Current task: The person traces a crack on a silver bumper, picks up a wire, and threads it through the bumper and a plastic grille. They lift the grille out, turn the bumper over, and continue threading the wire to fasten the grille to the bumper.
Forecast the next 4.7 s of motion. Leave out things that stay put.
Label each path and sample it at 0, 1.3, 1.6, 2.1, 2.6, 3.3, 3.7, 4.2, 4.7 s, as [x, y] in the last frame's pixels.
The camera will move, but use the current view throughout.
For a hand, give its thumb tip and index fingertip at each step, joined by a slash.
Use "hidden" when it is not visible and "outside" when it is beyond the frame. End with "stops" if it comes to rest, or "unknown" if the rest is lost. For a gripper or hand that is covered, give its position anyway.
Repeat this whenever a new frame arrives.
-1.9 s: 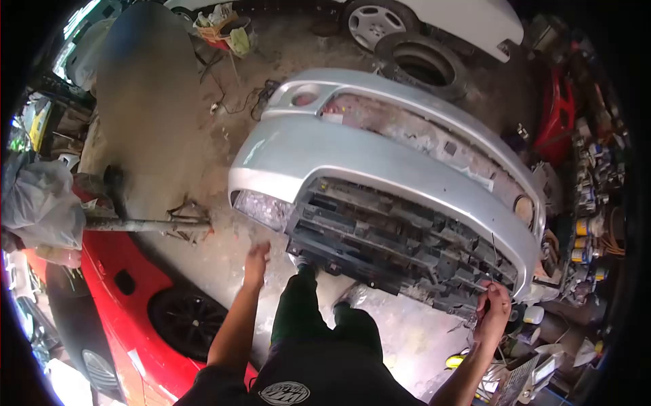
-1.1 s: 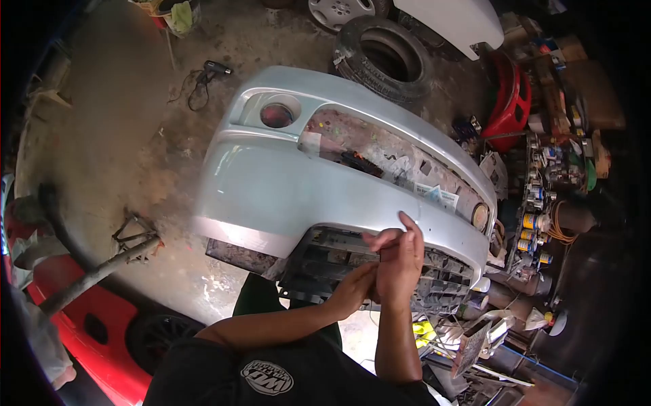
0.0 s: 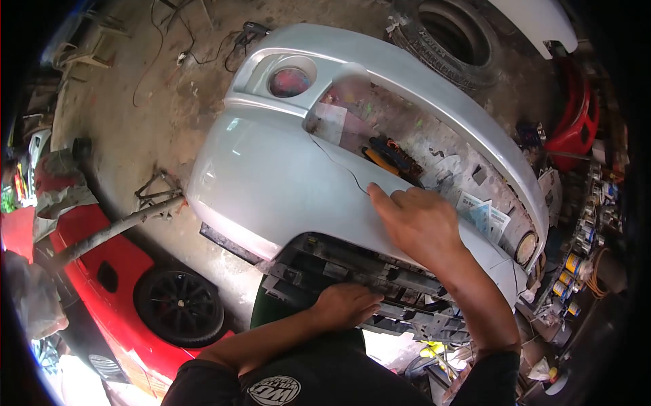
thin metal wire: [407, 208] [411, 197] [410, 195] stops
right hand: [393, 212]/[378, 190] [388, 208]/[378, 189] [388, 208]/[381, 193] [389, 206]/[387, 200] [390, 205]/[390, 199] [389, 206]/[382, 201] [388, 204]/[383, 198] [389, 204]/[386, 201] [389, 204]/[388, 203]

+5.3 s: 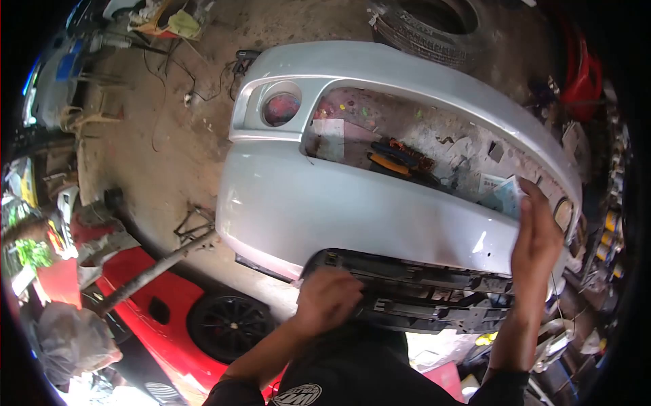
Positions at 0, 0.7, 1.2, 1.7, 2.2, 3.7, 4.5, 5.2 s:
thin metal wire: [531, 198] [555, 264] [557, 263] [556, 281] [472, 396] outside [343, 392] [354, 361]
left hand: [354, 292]/[358, 284] [302, 177]/[323, 164] [309, 181]/[323, 166] [304, 185]/[318, 169] [287, 184]/[305, 165] [262, 358]/[266, 346] outside outside
right hand: [525, 200]/[524, 182] [548, 279]/[550, 266] [550, 277]/[552, 262] [548, 297]/[552, 282] outside/[467, 393] outside [339, 397]/[340, 392] [351, 366]/[350, 360]

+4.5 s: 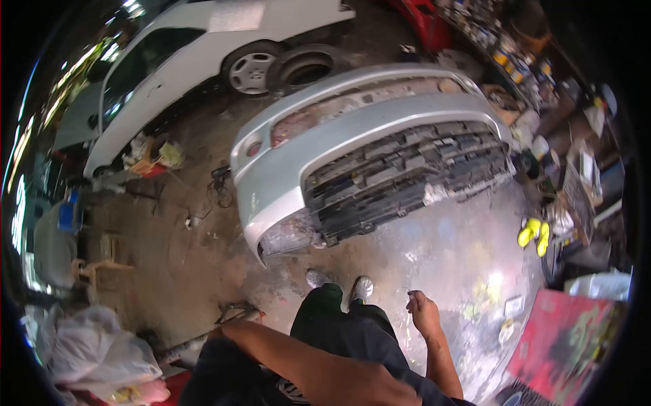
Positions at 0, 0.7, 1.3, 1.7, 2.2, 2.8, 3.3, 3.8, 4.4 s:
thin metal wire: [411, 289] [418, 300] [414, 351] [422, 350] [434, 287] [433, 153] hidden hidden hidden
left hand: outside [362, 392]/outside [337, 380]/[381, 404] [431, 311]/[460, 314] [503, 232]/[507, 222] [428, 217]/[423, 206] [274, 133]/[274, 134] [322, 120]/[321, 122] [317, 112]/[317, 113]
right hand: [412, 297]/[411, 296] [419, 304]/[417, 305] [416, 353]/[416, 351] [423, 350]/[418, 350] [523, 118]/[522, 112] [439, 157]/[435, 156] [440, 247]/[442, 253] [414, 229]/[417, 235] [370, 166]/[373, 169]

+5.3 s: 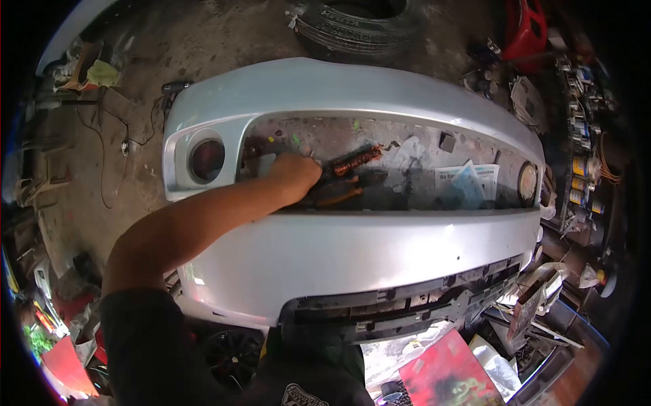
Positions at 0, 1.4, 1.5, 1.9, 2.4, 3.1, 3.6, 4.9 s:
thin metal wire: hidden [388, 365] [382, 377] outside outside [425, 360] [382, 384] outside
left hand: [305, 179]/[305, 179] [304, 381]/[305, 379] [325, 398]/[325, 397] outside outside [320, 399]/[321, 393] [348, 394]/[350, 384] outside
right hand: [371, 221]/[372, 216] [389, 372]/[389, 365] [385, 384]/[385, 376] outside outside [431, 362]/[426, 360] [397, 387]/[389, 380] outside

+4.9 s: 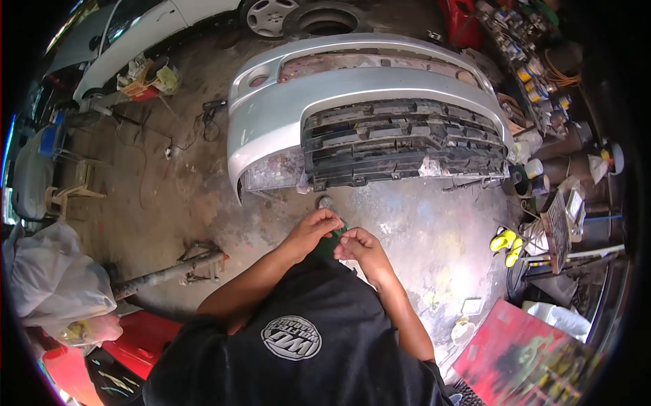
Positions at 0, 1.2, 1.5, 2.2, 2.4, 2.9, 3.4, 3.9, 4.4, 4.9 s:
thin metal wire: [341, 229] [289, 187] [284, 186] [291, 176] [297, 172] [307, 163] [319, 148] [314, 131] [301, 113] [301, 117]
left hand: [336, 221]/[339, 223] [282, 188]/[283, 188] [277, 187]/[278, 185] [286, 170]/[288, 170] [289, 163]/[294, 163] [290, 148]/[296, 150] [288, 146]/[295, 150] [284, 138]/[294, 140] [275, 138]/[290, 136] [278, 132]/[294, 132]
right hand: [344, 238]/[340, 240] [301, 186]/[300, 186] [300, 185]/[296, 184] [298, 179]/[293, 180] [305, 174]/[299, 175] [317, 170]/[311, 172] [325, 149]/[319, 154] [320, 134]/[321, 139] [309, 119]/[310, 121] [309, 118]/[313, 124]

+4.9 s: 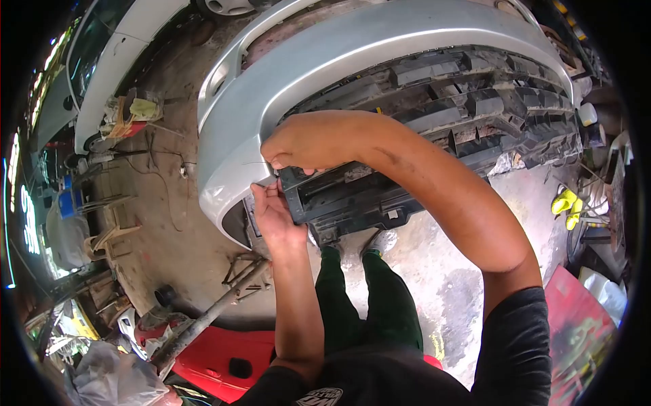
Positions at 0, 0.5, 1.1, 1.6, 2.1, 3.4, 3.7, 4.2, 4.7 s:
right hand: [278, 161]/[293, 166] [279, 166]/[296, 166] [280, 167]/[292, 167] [277, 162]/[278, 157] [280, 168]/[277, 160] [279, 166]/[278, 157] [277, 165]/[278, 158] [284, 170]/[278, 158] [282, 169]/[283, 164]

